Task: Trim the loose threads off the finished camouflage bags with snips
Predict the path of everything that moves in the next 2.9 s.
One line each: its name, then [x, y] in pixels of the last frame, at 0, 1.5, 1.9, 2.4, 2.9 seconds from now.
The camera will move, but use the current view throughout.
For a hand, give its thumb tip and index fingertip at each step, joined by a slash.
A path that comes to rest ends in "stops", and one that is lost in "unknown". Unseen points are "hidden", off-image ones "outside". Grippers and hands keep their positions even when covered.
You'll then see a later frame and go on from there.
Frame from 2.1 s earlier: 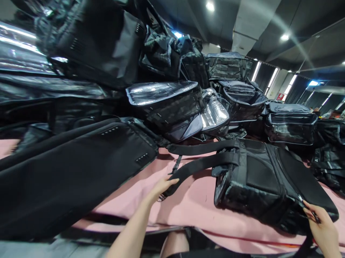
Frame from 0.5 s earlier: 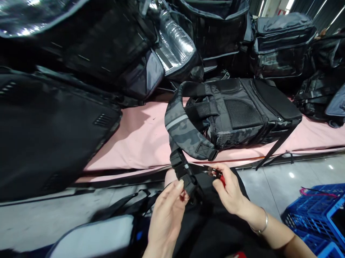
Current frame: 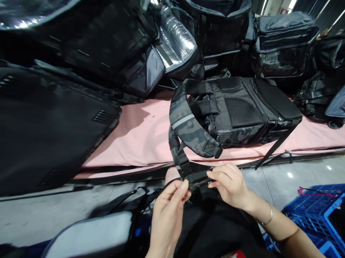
red-handled thread snips: [212, 182] [213, 179] [213, 178] [221, 176] [213, 178]
left hand: [188, 184]/[185, 190] [192, 182]/[189, 192] [191, 182]/[188, 192] [195, 181]/[192, 189] [202, 183]/[199, 181]
right hand: [210, 182]/[207, 178] [212, 178]/[210, 177] [211, 179]/[209, 176] [207, 182]/[204, 171] [201, 171]/[201, 172]

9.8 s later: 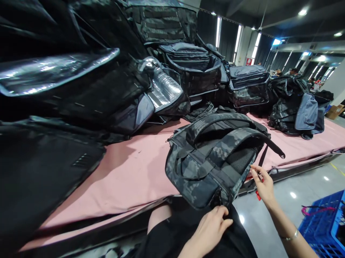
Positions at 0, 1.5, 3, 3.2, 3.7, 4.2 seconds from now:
camouflage backpack: [216, 159] [184, 137] hidden hidden [188, 155] [188, 155]
red-handled thread snips: [259, 185] [255, 192] [251, 189] [249, 177] [205, 134] [211, 138]
left hand: [228, 219]/[228, 219] [122, 186]/[132, 179] unknown
right hand: [253, 172]/[251, 167] [252, 178]/[249, 176] [245, 175]/[242, 174] [244, 163]/[238, 164] [199, 134]/[196, 129] [202, 135]/[204, 132]

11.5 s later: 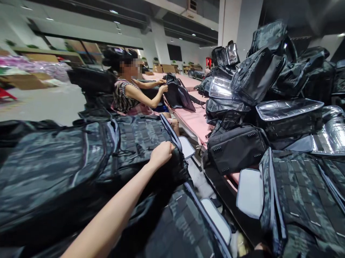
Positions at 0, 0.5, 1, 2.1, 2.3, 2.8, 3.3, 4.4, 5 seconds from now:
red-handled thread snips: hidden [199, 162] [180, 153] [184, 152] [186, 152] [284, 196] outside outside outside
left hand: [169, 150]/[172, 151] [176, 148]/[171, 152] [175, 149]/[171, 149] [169, 146]/[171, 150] [169, 151]/[172, 157] [204, 213]/[196, 227] outside/[276, 227] [304, 256]/[296, 245] [304, 253]/[301, 252]

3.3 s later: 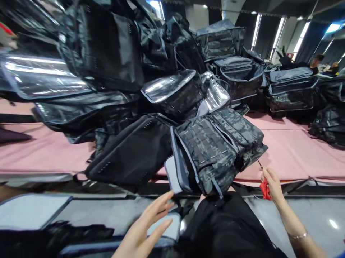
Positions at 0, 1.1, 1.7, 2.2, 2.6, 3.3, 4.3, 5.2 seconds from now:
red-handled thread snips: [264, 183] [255, 197] [244, 202] [238, 199] [234, 197] [230, 197] stops
left hand: [170, 221]/[171, 196] [210, 187]/[207, 185] [211, 185]/[211, 186] stops
right hand: [264, 170]/[261, 171] [249, 184]/[248, 188] [235, 188]/[235, 193] [228, 184]/[229, 191] [225, 183]/[225, 190] [221, 183]/[223, 190] stops

